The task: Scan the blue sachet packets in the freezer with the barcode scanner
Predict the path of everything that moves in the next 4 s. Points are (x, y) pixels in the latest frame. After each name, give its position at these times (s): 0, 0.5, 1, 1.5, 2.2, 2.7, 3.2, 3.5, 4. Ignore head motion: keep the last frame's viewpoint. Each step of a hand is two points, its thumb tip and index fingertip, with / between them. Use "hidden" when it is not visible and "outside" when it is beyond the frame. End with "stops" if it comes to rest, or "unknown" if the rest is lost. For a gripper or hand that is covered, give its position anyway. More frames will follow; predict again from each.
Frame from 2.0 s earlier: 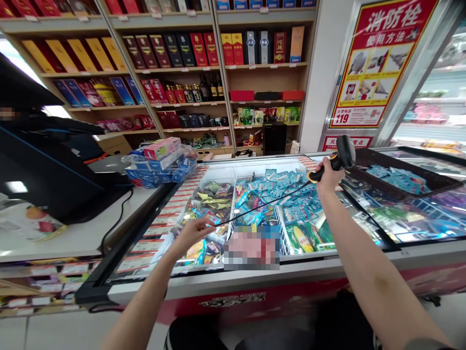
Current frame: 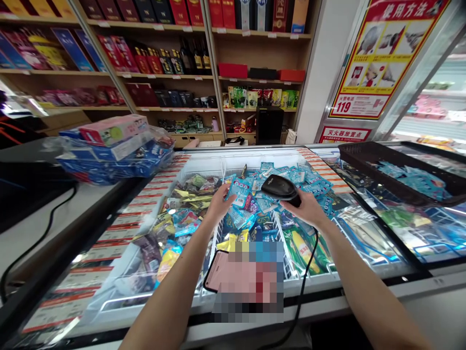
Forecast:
black barcode scanner: (282, 191) (260, 194) (258, 200) (258, 200) (256, 201) (262, 196) (263, 196) (267, 191) (268, 190)
blue sachet packet: (238, 192) (225, 187) (226, 187) (223, 187) (223, 187) (212, 186) (210, 189) (209, 191) (206, 193)
left hand: (238, 196)/(234, 187) (229, 192)/(223, 188) (230, 191)/(225, 188) (227, 191)/(223, 187) (227, 192)/(223, 188) (215, 190)/(210, 189) unknown
right hand: (282, 204)/(282, 195) (265, 205)/(266, 200) (264, 212)/(265, 207) (264, 211)/(267, 206) (264, 213)/(267, 209) (266, 207)/(268, 200) (267, 208)/(269, 203) (271, 204)/(273, 201) (272, 202)/(275, 201)

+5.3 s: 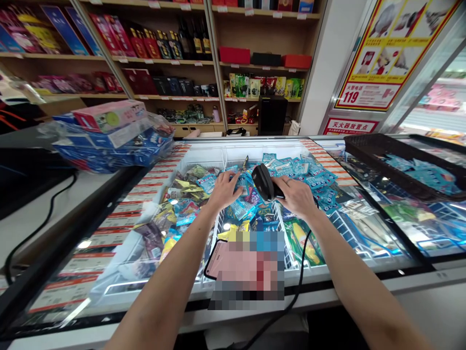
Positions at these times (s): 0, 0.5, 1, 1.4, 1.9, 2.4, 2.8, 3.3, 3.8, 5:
black barcode scanner: (266, 184) (263, 192) (262, 198) (262, 197) (261, 196) (261, 197) (262, 194) (264, 192) stops
blue sachet packet: (237, 182) (228, 184) (224, 179) (228, 182) (230, 182) (230, 183) (219, 179) (214, 184) stops
left hand: (243, 187)/(242, 173) (228, 181)/(222, 171) (223, 181)/(215, 172) (227, 183)/(221, 178) (227, 184)/(221, 178) (228, 184)/(222, 179) (218, 182)/(210, 174) (235, 191)/(240, 185) (244, 186)/(249, 178) (245, 191)/(250, 182)
right hand: (278, 196)/(271, 181) (274, 201)/(270, 189) (274, 205)/(270, 196) (274, 204)/(270, 196) (272, 204)/(270, 195) (271, 205)/(269, 195) (272, 203)/(268, 190) (274, 199)/(270, 186) (274, 200)/(268, 188) (276, 201)/(272, 190)

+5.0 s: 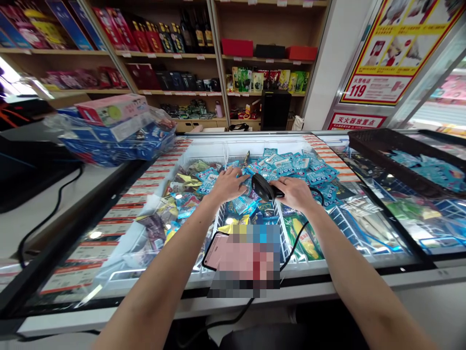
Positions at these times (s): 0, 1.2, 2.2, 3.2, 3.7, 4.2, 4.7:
black barcode scanner: (265, 189) (262, 189) (261, 188) (268, 183) (272, 177) stops
blue sachet packet: (242, 178) (229, 171) (229, 173) (215, 176) stops
left hand: (244, 186)/(249, 176) (227, 176)/(216, 167) (226, 177)/(220, 166) (237, 186)/(244, 180) (255, 201)/(265, 192) (252, 195)/(249, 186) (248, 188)/(247, 175)
right hand: (275, 195)/(271, 184) (273, 196)/(269, 186) (272, 196)/(269, 186) (278, 190)/(276, 180) (282, 184)/(281, 175) stops

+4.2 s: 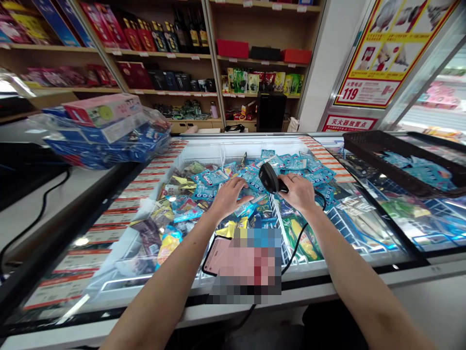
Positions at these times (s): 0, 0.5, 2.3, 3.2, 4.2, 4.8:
black barcode scanner: (271, 179) (272, 179) (267, 184) (264, 187) (271, 182) (271, 181)
blue sachet packet: (245, 188) (242, 181) (231, 175) hidden (220, 177) (220, 177)
left hand: (252, 197)/(249, 188) (247, 190)/(246, 177) (230, 178)/(220, 174) unknown
right hand: (280, 187)/(279, 177) (280, 187)/(280, 178) (277, 192)/(274, 182) (275, 195)/(273, 185) (280, 189)/(280, 182) (281, 189)/(279, 180)

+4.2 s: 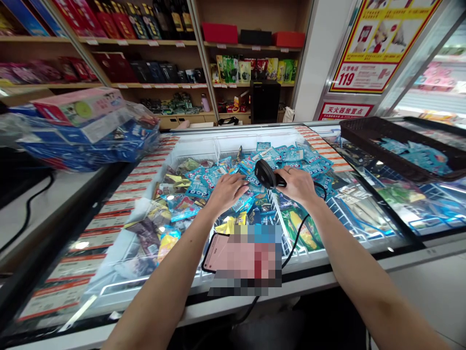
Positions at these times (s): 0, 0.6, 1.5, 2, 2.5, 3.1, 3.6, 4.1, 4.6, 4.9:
blue sachet packet: hidden (242, 184) (240, 183) (236, 178) (229, 172) (232, 173) (232, 172) (213, 173) (207, 173) (207, 173)
left hand: (247, 189)/(250, 184) (250, 192)/(248, 174) (248, 191)/(244, 178) (243, 189)/(239, 167) (227, 176)/(223, 162) (227, 176)/(226, 167) (228, 176)/(227, 166) (233, 182)/(234, 172) (222, 179)/(225, 171) (247, 185)/(249, 175)

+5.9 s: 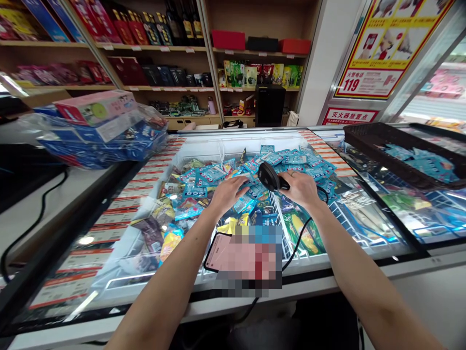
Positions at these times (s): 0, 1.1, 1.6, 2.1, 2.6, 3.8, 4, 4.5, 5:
blue sachet packet: (246, 182) (239, 174) (240, 174) (239, 174) (211, 173) stops
blue sachet packet: hidden hidden hidden hidden hidden (246, 185) (246, 183) (240, 175) (240, 175)
left hand: (248, 189)/(250, 180) (234, 182)/(233, 164) (234, 182)/(232, 164) (234, 182)/(231, 164) (229, 180)/(222, 164) (253, 191)/(246, 182) (252, 193)/(247, 180) (237, 182)/(232, 169) (236, 180)/(233, 169)

